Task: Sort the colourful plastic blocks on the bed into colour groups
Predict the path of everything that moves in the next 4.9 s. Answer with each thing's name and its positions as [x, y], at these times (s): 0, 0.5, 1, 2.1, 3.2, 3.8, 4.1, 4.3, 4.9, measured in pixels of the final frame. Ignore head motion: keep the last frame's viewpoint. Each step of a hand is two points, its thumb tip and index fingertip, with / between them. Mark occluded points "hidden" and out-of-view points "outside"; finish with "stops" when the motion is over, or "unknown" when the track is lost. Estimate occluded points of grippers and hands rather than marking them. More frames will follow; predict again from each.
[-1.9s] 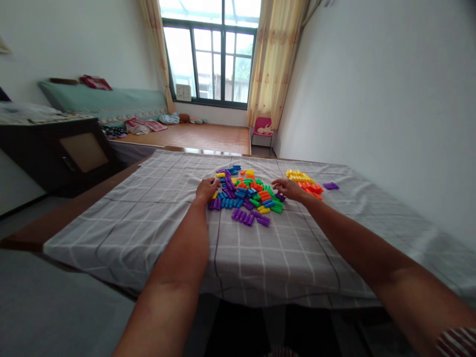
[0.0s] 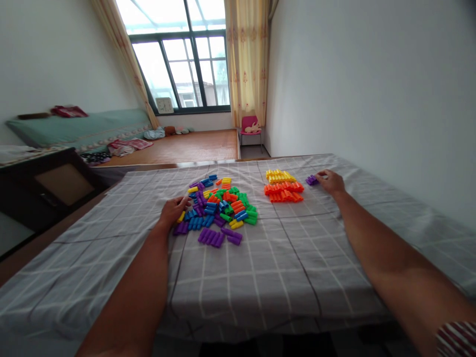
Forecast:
purple plastic block: hidden hidden hidden [198, 199] [331, 174] [327, 178] stops
right hand: [317, 176]/[318, 175] [313, 172]/[312, 170] [225, 211]/[217, 205] [206, 196]/[208, 193] [329, 175]/[333, 174] [328, 180]/[327, 177] [330, 175]/[328, 171] [317, 170]/[314, 165] [228, 228]/[213, 224]

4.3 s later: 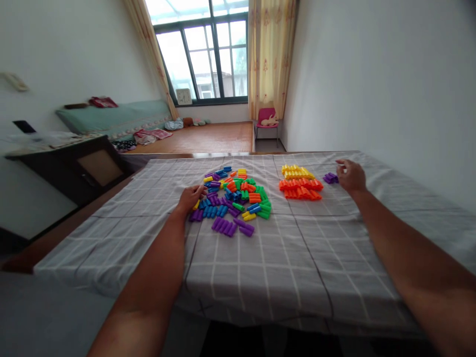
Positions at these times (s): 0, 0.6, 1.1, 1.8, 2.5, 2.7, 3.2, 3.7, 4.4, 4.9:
purple plastic block: [219, 225] [219, 225] [219, 225] [219, 225] [230, 211] [263, 170] [348, 180] [343, 183] [336, 187] [336, 187]
right hand: [339, 168]/[336, 162] [241, 219]/[227, 214] [228, 233]/[208, 226] [224, 216]/[217, 214] [226, 213]/[227, 208] [263, 171]/[268, 169] [345, 171]/[351, 174] unknown

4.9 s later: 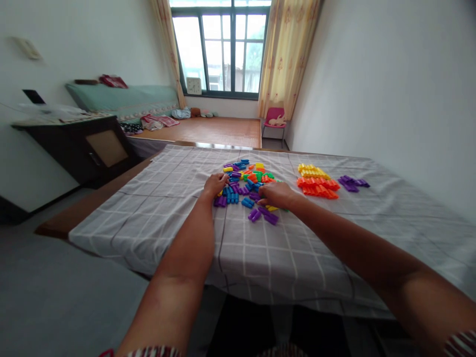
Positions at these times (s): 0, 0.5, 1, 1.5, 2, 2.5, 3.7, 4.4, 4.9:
purple plastic block: [255, 197] [255, 197] [255, 188] [286, 171] [363, 182] [359, 184] [359, 184] hidden hidden
purple plastic block: hidden hidden hidden hidden hidden hidden [300, 199] [363, 178] [363, 186]
left hand: [227, 176]/[229, 180] [227, 176]/[229, 179] [226, 176]/[229, 179] [217, 170]/[219, 173] [219, 174]/[219, 175] stops
right hand: [260, 203]/[263, 198] [262, 200]/[257, 196] [254, 190]/[257, 186] [287, 177]/[284, 174] [365, 184]/[367, 185] [362, 181]/[362, 184] [299, 197]/[302, 194] [356, 176]/[363, 180] [367, 186]/[368, 190]

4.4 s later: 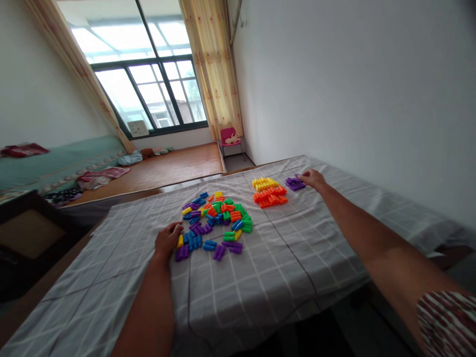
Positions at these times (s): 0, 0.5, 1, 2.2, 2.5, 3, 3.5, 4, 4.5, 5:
purple plastic block: [235, 248] [235, 248] [235, 248] [314, 180] [310, 182] [308, 186] stops
purple plastic block: hidden hidden hidden hidden hidden [199, 229] [188, 230] [178, 250] stops
right hand: [296, 178]/[301, 179] [308, 181]/[310, 184] [247, 217]/[246, 217] [313, 183]/[315, 180] [311, 184]/[311, 181] [280, 181]/[274, 175] [193, 229]/[190, 230] [206, 220]/[199, 223] [207, 235]/[201, 236] [217, 232]/[211, 232]

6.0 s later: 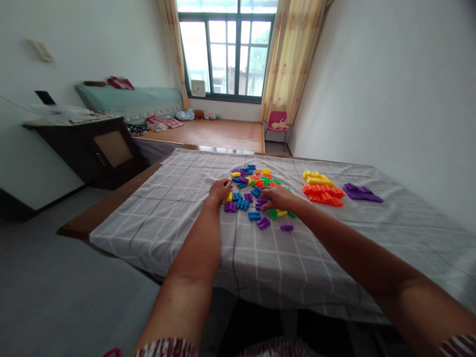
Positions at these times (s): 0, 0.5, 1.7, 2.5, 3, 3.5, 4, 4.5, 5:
purple plastic block: [261, 202] [262, 202] [359, 175] [364, 184] [368, 187] hidden hidden hidden hidden
purple plastic block: [260, 207] [259, 208] [260, 206] [260, 206] [260, 206] [296, 176] [360, 190] stops
right hand: [261, 209]/[262, 201] [262, 211]/[261, 201] [361, 179]/[365, 182] [363, 179]/[362, 180] [270, 202]/[267, 199] [294, 182]/[293, 176] [355, 192]/[357, 190] [348, 192]/[353, 190] [355, 185]/[356, 184]

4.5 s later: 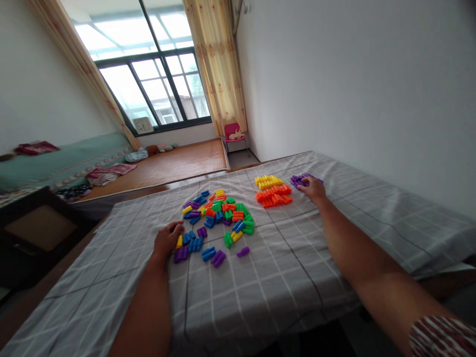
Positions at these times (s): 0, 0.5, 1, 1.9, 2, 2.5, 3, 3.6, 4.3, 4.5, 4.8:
purple plastic block: [303, 182] [299, 186] [293, 191] hidden hidden hidden hidden hidden hidden hidden hidden
purple plastic block: [202, 232] [202, 232] [202, 232] [305, 183] [313, 179] [307, 179] [307, 181] [306, 183] [306, 183] [306, 183] hidden
purple plastic block: hidden hidden hidden hidden hidden hidden hidden hidden [200, 203] [244, 188] [310, 174]
right hand: [298, 185]/[301, 182] [298, 179]/[299, 178] [214, 227]/[203, 232] unknown

